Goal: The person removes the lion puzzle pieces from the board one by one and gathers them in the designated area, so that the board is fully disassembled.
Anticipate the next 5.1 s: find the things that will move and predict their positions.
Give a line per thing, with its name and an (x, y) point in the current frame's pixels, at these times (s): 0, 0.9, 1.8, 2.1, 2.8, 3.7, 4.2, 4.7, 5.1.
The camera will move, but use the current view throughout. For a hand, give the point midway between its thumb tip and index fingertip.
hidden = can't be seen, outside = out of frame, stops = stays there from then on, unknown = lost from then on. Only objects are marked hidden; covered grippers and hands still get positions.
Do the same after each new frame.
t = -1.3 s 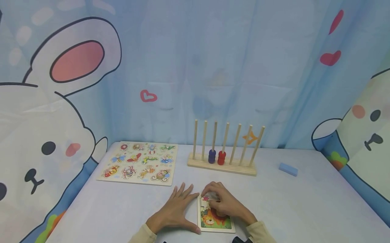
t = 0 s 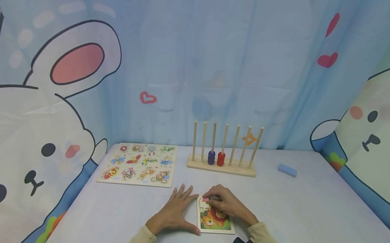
puzzle piece with pink bird: (205, 200) (224, 197) (240, 202) (239, 202) (238, 203) hidden hidden hidden hidden
right hand: (215, 196) (234, 191) (248, 196) (248, 197) (247, 193) (218, 202) stops

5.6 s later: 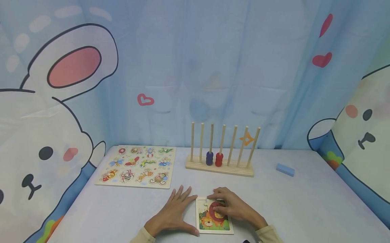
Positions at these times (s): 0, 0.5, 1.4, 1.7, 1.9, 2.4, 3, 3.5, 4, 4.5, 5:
cream puzzle piece with brown mane patch: (211, 202) (213, 201) (237, 193) (249, 195) (252, 198) (253, 202) (252, 203) (256, 204) stops
right hand: (219, 200) (221, 198) (245, 189) (255, 192) (259, 195) (259, 199) (260, 199) (258, 194) (236, 191) (228, 204) (228, 206)

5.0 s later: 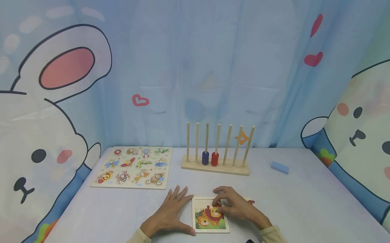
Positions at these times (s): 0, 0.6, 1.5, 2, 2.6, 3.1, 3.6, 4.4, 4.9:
corner puzzle piece with mane and leaves: (218, 204) (217, 203) (217, 203) (218, 202) (224, 196) (246, 193) (261, 201) stops
right hand: (224, 205) (224, 205) (225, 201) (226, 200) (233, 193) (253, 189) (269, 196) (271, 199) (263, 189)

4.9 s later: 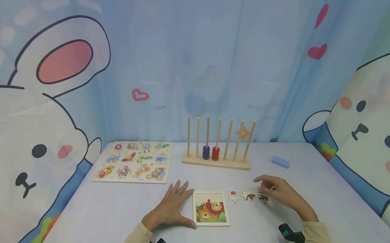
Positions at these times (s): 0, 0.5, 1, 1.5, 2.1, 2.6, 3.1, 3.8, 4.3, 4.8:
right hand: (264, 183) (224, 193) (215, 204) stops

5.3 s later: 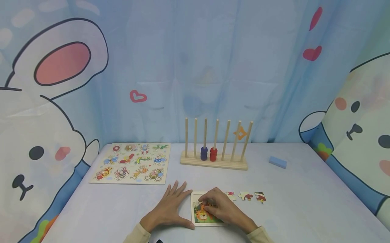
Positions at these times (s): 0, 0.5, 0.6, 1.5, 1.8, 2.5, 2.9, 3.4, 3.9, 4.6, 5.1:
puzzle piece with green foliage and orange patch: (199, 207) (199, 206) (200, 206) (209, 201) (227, 198) (236, 208) (235, 209) (236, 209) (235, 209) (233, 211) hidden
right hand: (211, 202) (211, 201) (211, 201) (221, 193) (238, 192) (246, 201) (245, 202) (245, 202) (245, 201) (226, 194) (219, 200)

